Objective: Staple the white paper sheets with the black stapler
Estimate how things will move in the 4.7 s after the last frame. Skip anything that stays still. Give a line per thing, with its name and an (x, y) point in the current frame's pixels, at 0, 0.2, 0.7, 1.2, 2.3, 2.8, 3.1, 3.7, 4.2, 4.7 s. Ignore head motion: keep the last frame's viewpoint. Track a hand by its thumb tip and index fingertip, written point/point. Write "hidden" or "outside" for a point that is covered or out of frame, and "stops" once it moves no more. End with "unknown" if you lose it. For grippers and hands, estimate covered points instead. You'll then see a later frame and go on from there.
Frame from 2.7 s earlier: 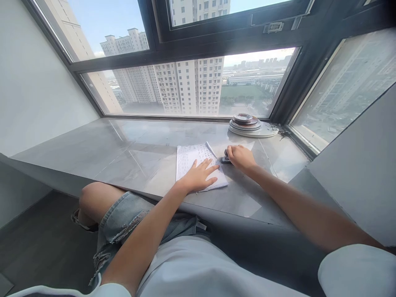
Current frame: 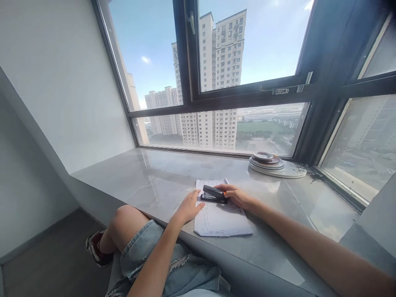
left hand: (204, 205)/(203, 191) (204, 204)/(202, 191) (205, 205)/(198, 185) (204, 202)/(196, 185) (193, 195)/(196, 190) (197, 196)/(198, 193) (199, 199)/(198, 194) (212, 200)/(212, 203) (215, 203)/(215, 206) (214, 201)/(214, 208)
right hand: (225, 197)/(214, 190) (228, 197)/(215, 191) (230, 198)/(217, 186) (218, 200)/(213, 192) (221, 204)/(207, 202) (223, 197)/(212, 192) (223, 197)/(219, 189) (219, 197)/(212, 190) (216, 206)/(210, 205) (217, 205)/(213, 206)

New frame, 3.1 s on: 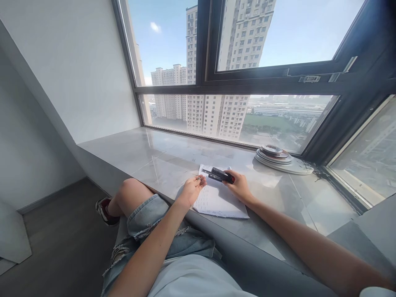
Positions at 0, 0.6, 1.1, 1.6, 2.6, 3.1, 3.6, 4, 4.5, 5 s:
left hand: (201, 180)/(202, 176) (216, 182)/(214, 185) (219, 186)/(217, 188) (217, 184)/(216, 190) (217, 185)/(215, 190) (197, 161)/(198, 165) (194, 163)/(197, 160) (191, 166)/(193, 162) (188, 166)/(191, 167) (193, 163)/(193, 162)
right hand: (225, 181)/(222, 174) (222, 181)/(217, 174) (219, 188)/(212, 187) (220, 187)/(215, 188) (241, 173)/(240, 170) (241, 173)/(239, 172) stops

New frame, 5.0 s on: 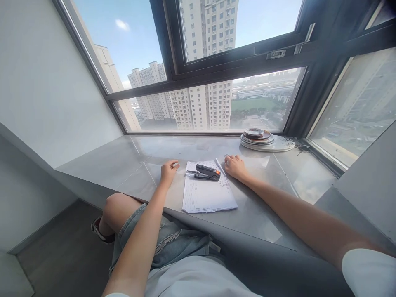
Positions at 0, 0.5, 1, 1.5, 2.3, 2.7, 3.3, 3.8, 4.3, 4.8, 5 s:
black stapler: (207, 172) (204, 173) (204, 172) (204, 173) (204, 173) (204, 175) (230, 174) (182, 173) stops
white paper sheets with writing: (207, 188) (207, 188) (207, 188) (207, 188) (207, 188) (207, 188) (234, 191) (231, 189) (183, 186) (178, 185) (179, 187)
left hand: (178, 164)/(179, 162) (193, 172)/(193, 168) (193, 172)/(194, 171) (191, 172)/(192, 173) (196, 174)/(197, 168) (193, 172)/(193, 170) (186, 167)/(187, 171) (172, 160)/(176, 168) (153, 172)/(157, 178) stops
right hand: (227, 163)/(225, 163) (206, 176)/(207, 173) (207, 176)/(208, 174) (207, 176)/(208, 173) (206, 177)/(207, 174) (206, 178)/(208, 175) (233, 174)/(236, 172) (216, 163)/(217, 158) (172, 164)/(173, 160) (176, 170)/(173, 170) (176, 175)/(172, 174)

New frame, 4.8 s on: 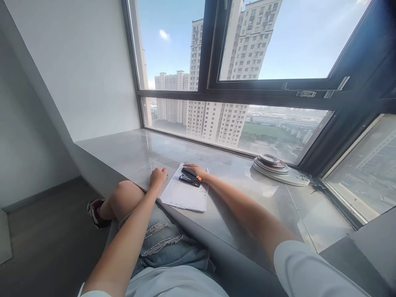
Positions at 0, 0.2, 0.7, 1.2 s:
white paper sheets with writing: (186, 189) (187, 190) (209, 200) (212, 202)
left hand: (165, 169)/(167, 176) (165, 169)/(167, 177) (166, 170)/(168, 177) (185, 174)/(189, 175)
right hand: (187, 174)/(183, 173) (186, 179)/(182, 176) (204, 184)/(196, 180) (214, 171)/(210, 172)

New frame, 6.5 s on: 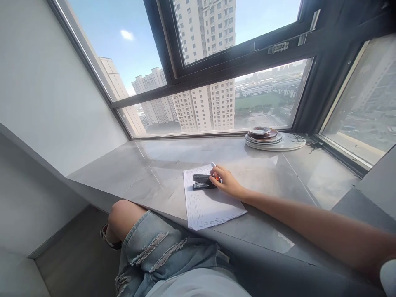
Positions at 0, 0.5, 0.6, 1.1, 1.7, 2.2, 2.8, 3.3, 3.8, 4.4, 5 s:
right hand: (211, 177)/(213, 178) (211, 177)/(212, 179) (210, 177)/(212, 179) (208, 185)/(208, 178) (212, 179)/(209, 175) (219, 175)/(212, 175) (217, 175)/(210, 175) (211, 183)/(210, 178) (214, 183)/(205, 181) (215, 190)/(203, 193) (211, 183)/(209, 180)

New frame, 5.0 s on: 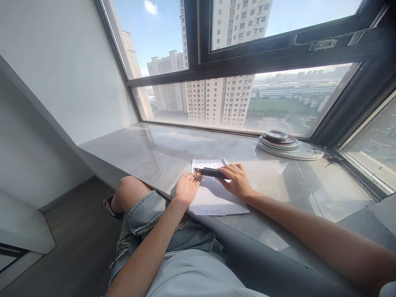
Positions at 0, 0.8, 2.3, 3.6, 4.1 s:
black stapler: (212, 173) (216, 168) (220, 169) stops
small strip of staples: (196, 177) (195, 176) hidden hidden (240, 159)
left hand: (189, 172)/(196, 168) (188, 172)/(194, 167) (217, 188)/(215, 179) (215, 184)/(213, 182) (217, 185)/(213, 190)
right hand: (218, 175)/(217, 172) (225, 172)/(220, 165) (212, 192)/(210, 186) (225, 168)/(223, 167) (244, 162)/(243, 157)

